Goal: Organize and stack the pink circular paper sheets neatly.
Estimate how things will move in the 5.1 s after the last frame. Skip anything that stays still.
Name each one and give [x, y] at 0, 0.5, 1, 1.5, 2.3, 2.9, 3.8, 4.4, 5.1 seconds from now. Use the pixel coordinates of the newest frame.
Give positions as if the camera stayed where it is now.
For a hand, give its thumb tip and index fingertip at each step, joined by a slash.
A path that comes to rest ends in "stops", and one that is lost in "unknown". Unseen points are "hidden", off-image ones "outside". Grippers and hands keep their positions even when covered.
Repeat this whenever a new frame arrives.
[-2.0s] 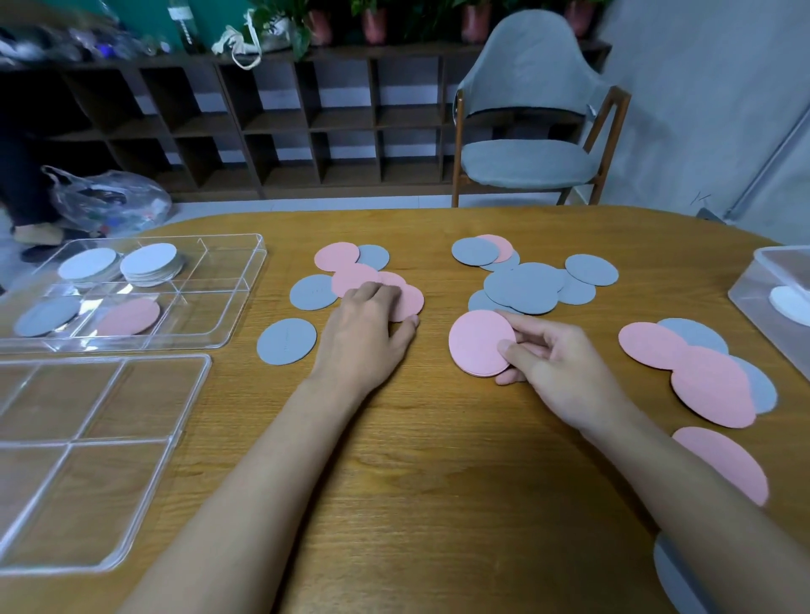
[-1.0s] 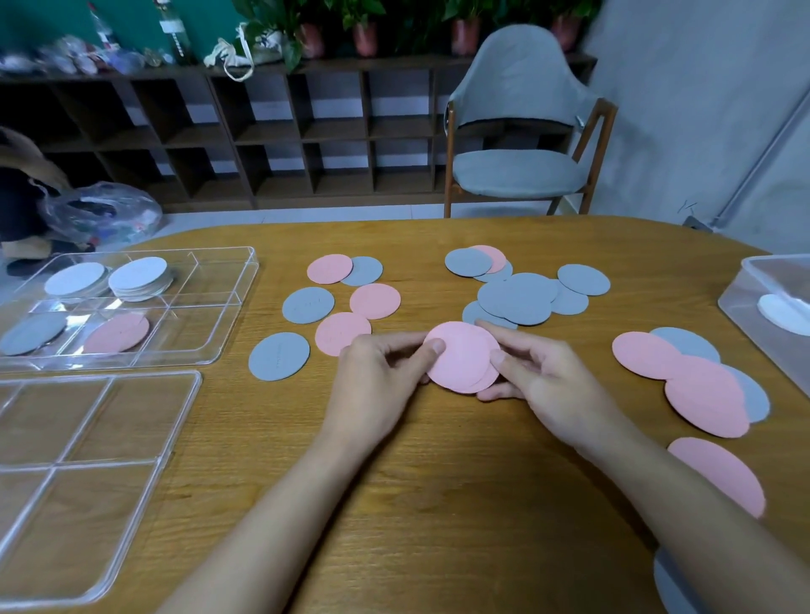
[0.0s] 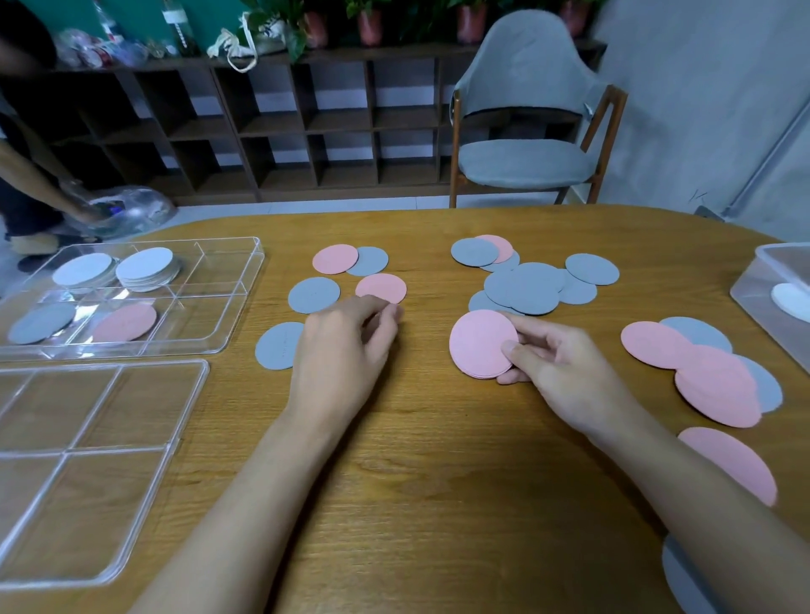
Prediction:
stack of pink paper circles: [483, 343] [470, 352] [484, 343] [484, 342] [473, 347] [481, 342] [482, 341] [478, 341] [506, 345]
pink paper circle: [423, 337] [462, 345] hidden hidden hidden hidden hidden hidden hidden
pink paper circle: [381, 289] [381, 289] [391, 293] [413, 299] [474, 346] hidden hidden hidden hidden
pink paper circle: [335, 258] [335, 258] [335, 258] [335, 258] [335, 258] [339, 257] [461, 337] hidden hidden
left hand: [387, 309]/[392, 325] [443, 332]/[447, 329] [408, 303]/[401, 281] [406, 303]/[402, 314] [461, 333]/[458, 312] [373, 283]/[353, 259] [440, 323]/[446, 316] [458, 346]/[458, 309] [489, 351]/[486, 320]
right hand: [508, 343]/[490, 308] [499, 345]/[476, 317] [506, 338]/[491, 310] [507, 338]/[489, 311] [496, 342]/[485, 311] [506, 339]/[493, 305] [506, 338]/[491, 304] [502, 343]/[494, 296] [525, 344]/[510, 321]

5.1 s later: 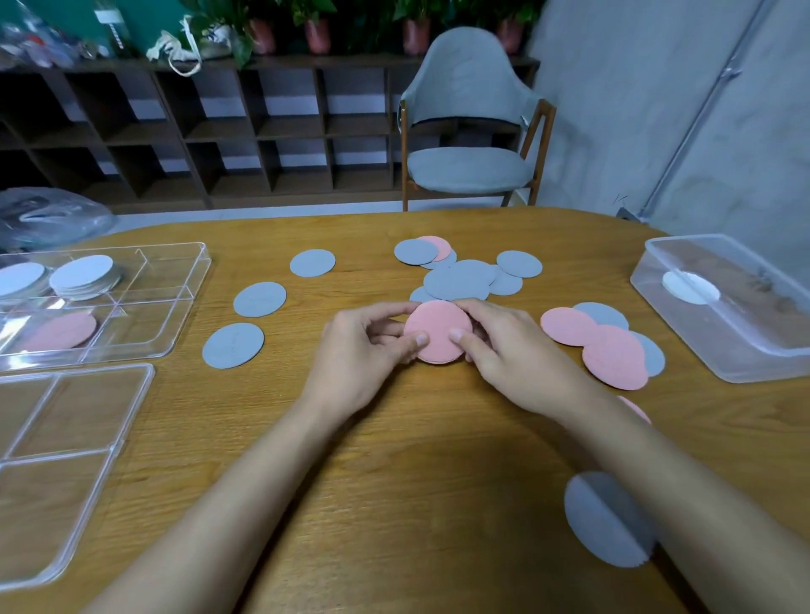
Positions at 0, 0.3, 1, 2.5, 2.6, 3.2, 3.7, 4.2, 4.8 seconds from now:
stack of pink paper circles: [438, 332] [538, 342] [665, 343] [594, 338] [599, 339] [628, 332] [613, 338] [599, 344] [651, 356]
pink paper circle: [570, 325] [572, 326] [578, 326] [581, 335] [591, 338] hidden hidden hidden hidden
pink paper circle: [633, 411] [633, 411] [633, 411] [633, 411] [633, 411] [616, 417] [597, 350] [595, 344] hidden
pink paper circle: [615, 360] [615, 360] [615, 360] [615, 360] [615, 360] [615, 360] hidden hidden [593, 351]
left hand: [423, 338]/[421, 310] [521, 346]/[516, 324] [619, 382]/[596, 361] [573, 333]/[575, 296] [581, 339]/[580, 297] [631, 456]/[612, 401] [560, 336]/[563, 345] [581, 338]/[576, 311] [594, 360]/[593, 334]
right hand: [453, 330]/[442, 311] [553, 341]/[543, 337] [682, 345]/[674, 353] [628, 327]/[595, 309] [619, 331]/[595, 316] [654, 329]/[645, 305] [634, 342]/[621, 317] [630, 338]/[601, 319] [667, 361]/[661, 323]

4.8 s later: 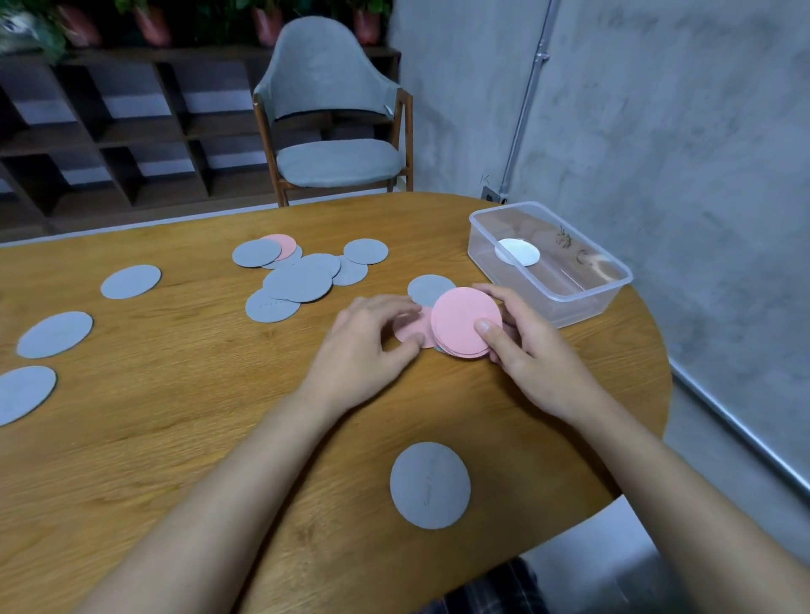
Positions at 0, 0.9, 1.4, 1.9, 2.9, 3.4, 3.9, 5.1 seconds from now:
stack of pink paper circles: [466, 322] [444, 315] [413, 319] [406, 316] [335, 317] [354, 278] [343, 286] [255, 336]
pink paper circle: [282, 246] [282, 246] [282, 246] [282, 246] [282, 246] [283, 243] [265, 268] [250, 330]
gray paper circle: [256, 252] [256, 252] [256, 252] [256, 252] [256, 252] [262, 247] [234, 290] [227, 386]
left hand: [421, 335]/[421, 310] [402, 317]/[407, 301] [395, 317]/[394, 296] [388, 311]/[387, 307] [357, 356]/[341, 272] [281, 244]/[276, 222] [268, 259]/[263, 245] [236, 320]/[253, 306]
right hand: [479, 324]/[471, 289] [457, 315]/[446, 281] [423, 317]/[423, 262] [421, 316]/[400, 300] [349, 307]/[329, 293] [369, 272]/[354, 257] [357, 280]/[340, 267] [279, 310]/[242, 308]

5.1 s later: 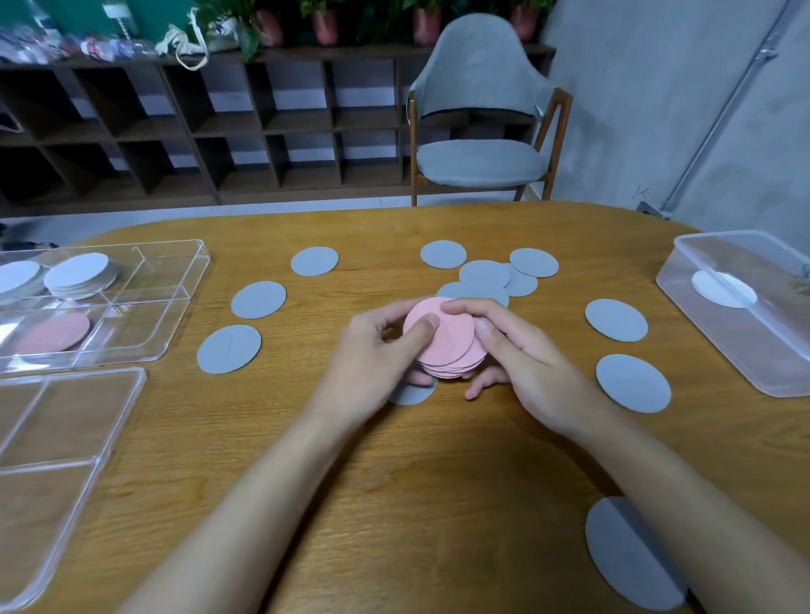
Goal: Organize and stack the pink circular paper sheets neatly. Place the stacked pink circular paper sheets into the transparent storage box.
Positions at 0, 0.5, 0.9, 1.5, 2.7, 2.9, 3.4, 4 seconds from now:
stack of pink paper circles: [447, 338] [431, 346] [351, 379] [264, 412] [256, 413] [271, 421] [276, 415] [164, 354]
left hand: [429, 319]/[445, 307] [416, 322]/[416, 299] [321, 357]/[339, 335] [252, 474]/[248, 383] [214, 447]/[218, 399] [235, 458]/[240, 404] [239, 448]/[247, 388] [98, 375]/[102, 342]
right hand: [477, 317]/[443, 309] [444, 339]/[441, 278] [354, 380]/[337, 349] [253, 415]/[238, 356] [244, 436]/[212, 355] [262, 445]/[254, 385] [260, 437]/[263, 369] [151, 346]/[144, 335]

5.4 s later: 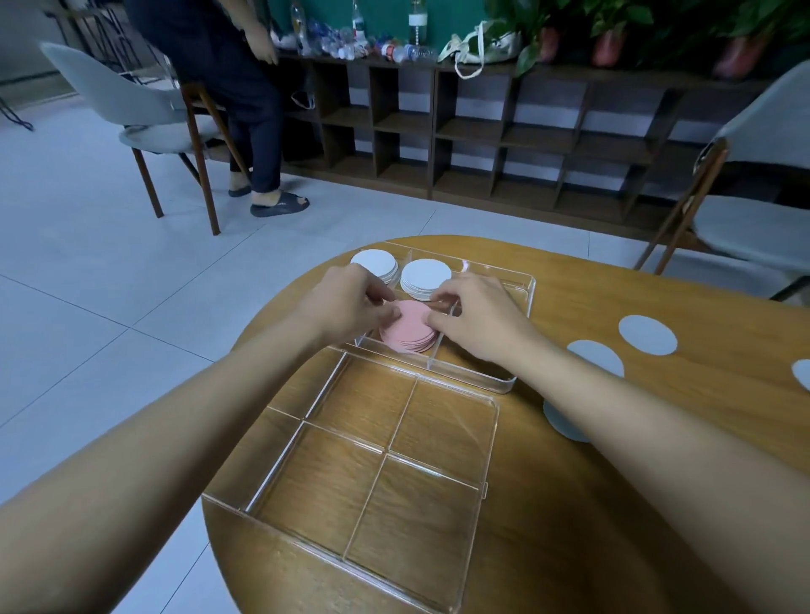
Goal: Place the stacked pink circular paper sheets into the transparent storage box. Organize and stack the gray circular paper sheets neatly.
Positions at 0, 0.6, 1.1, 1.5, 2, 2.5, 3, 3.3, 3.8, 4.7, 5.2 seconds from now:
left hand: [396, 305]/[394, 298] [624, 473]/[621, 407] outside outside outside outside outside outside outside outside outside
right hand: [425, 312]/[430, 296] [683, 466]/[674, 422] outside outside outside outside outside outside outside outside outside

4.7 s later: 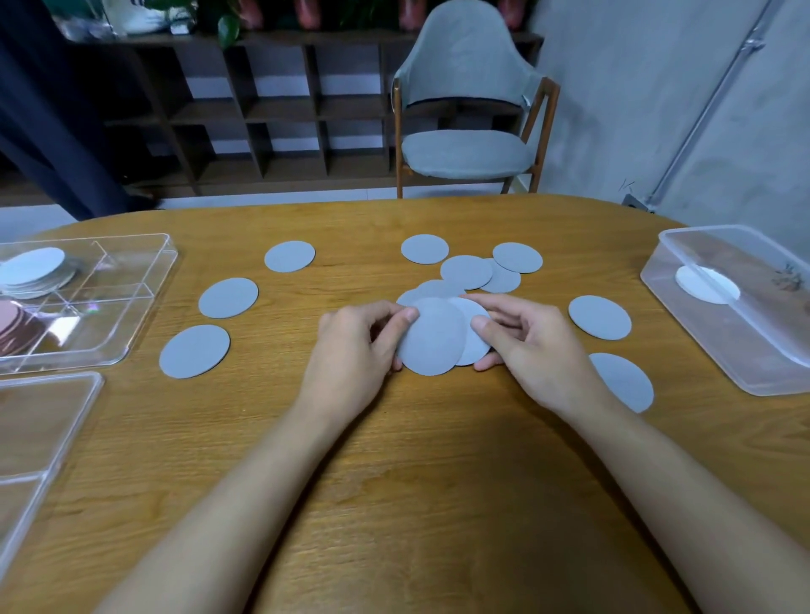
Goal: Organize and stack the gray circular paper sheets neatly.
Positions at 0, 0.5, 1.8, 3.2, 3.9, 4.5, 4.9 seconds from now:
gray paper circle: [461, 332] [451, 335] [478, 327] [445, 326] [365, 338] [373, 338] [355, 345]
gray paper circle: [413, 299] [413, 299] [418, 330] hidden hidden hidden hidden
gray paper circle: [194, 351] [194, 351] [194, 351] [194, 351] [226, 344] [332, 341] [355, 345]
left hand: [409, 306]/[418, 328] [437, 330]/[433, 307] [412, 328]/[406, 319] [423, 329]/[427, 292] [256, 341]/[239, 325] [302, 318]/[312, 331] [339, 344]/[332, 318]
right hand: [479, 318]/[464, 295] [468, 327]/[452, 295] [496, 315]/[484, 291] [465, 324]/[451, 296] [385, 332]/[369, 311] [389, 334]/[373, 309] [386, 325]/[360, 306]

